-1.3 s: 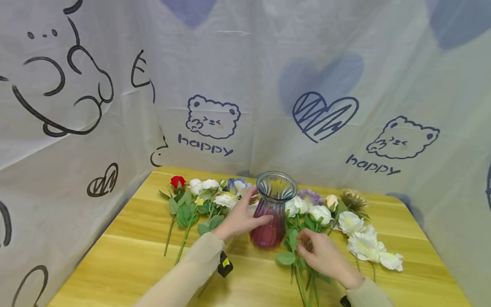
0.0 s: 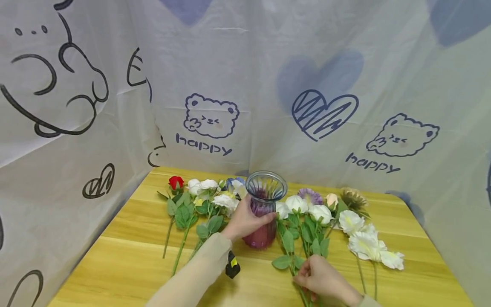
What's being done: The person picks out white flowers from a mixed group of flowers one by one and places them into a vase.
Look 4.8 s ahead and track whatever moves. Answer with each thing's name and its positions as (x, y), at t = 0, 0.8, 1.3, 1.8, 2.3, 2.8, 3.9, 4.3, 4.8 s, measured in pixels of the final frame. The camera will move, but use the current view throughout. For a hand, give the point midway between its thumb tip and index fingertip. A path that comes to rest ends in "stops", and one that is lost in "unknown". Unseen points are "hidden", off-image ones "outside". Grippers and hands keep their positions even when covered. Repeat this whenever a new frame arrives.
white rose: (294, 241) (299, 228) (318, 190) (334, 152) (337, 139) (296, 159) (270, 173) stops
right hand: (291, 276) (298, 252) (309, 210) (315, 169) (307, 152) (281, 177) (294, 185) (314, 197) (313, 227)

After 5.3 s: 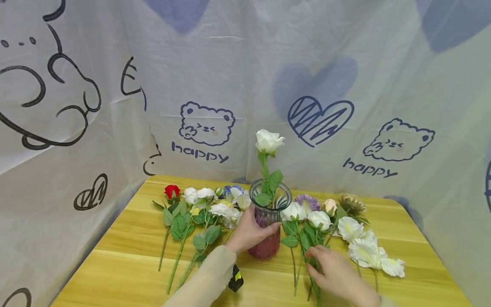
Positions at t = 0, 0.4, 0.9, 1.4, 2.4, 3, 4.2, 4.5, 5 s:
white rose: (316, 244) (316, 244) (316, 244) (316, 250) (321, 250) (327, 247) (321, 248) (328, 240) (335, 212)
right hand: (300, 256) (296, 261) (301, 275) (303, 272) (309, 269) (323, 253) (313, 259) (316, 249) (323, 218)

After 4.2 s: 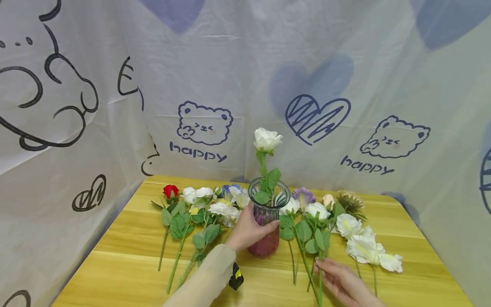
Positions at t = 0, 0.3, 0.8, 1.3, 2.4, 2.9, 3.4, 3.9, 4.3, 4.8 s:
white rose: (320, 245) (326, 237) (333, 209) (338, 164) (305, 155) (287, 169) (275, 180) (277, 177) stops
right hand: (312, 256) (315, 246) (322, 215) (323, 174) (289, 172) (279, 186) (282, 189) (298, 197) (302, 217) (304, 246)

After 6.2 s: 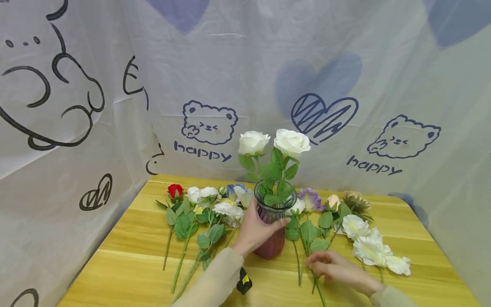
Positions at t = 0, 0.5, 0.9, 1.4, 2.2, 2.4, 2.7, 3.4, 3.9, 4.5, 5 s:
white rose: (304, 241) (308, 241) (307, 242) (308, 242) (319, 219) (323, 209) (339, 180) (374, 145) (365, 138) (324, 152) (309, 163)
right hand: (303, 257) (311, 253) (308, 255) (303, 254) (312, 229) (315, 220) (324, 196) (341, 160) (331, 155) (300, 172) (290, 186)

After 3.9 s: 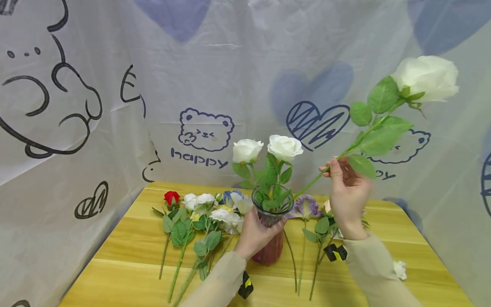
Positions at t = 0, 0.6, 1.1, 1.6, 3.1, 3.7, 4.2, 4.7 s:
white rose: (357, 143) (318, 157) (304, 168) (300, 175) (292, 186) stops
left hand: (276, 208) (276, 207) (275, 208) (275, 208) (274, 207) (268, 211) (205, 222) (186, 234)
right hand: (325, 160) (296, 177) (286, 191) (283, 196) (299, 228) (294, 233) (285, 216) (274, 213)

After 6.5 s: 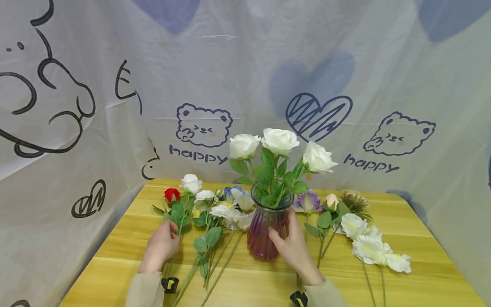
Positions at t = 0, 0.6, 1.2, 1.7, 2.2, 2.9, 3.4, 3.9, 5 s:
white rose: (182, 217) (177, 202) (189, 184) (210, 166) (232, 144) (250, 142) (259, 155) (263, 167) (258, 191)
left hand: (179, 231) (177, 214) (191, 202) (215, 183) (238, 159) (251, 159) (256, 171) (261, 185) (241, 195)

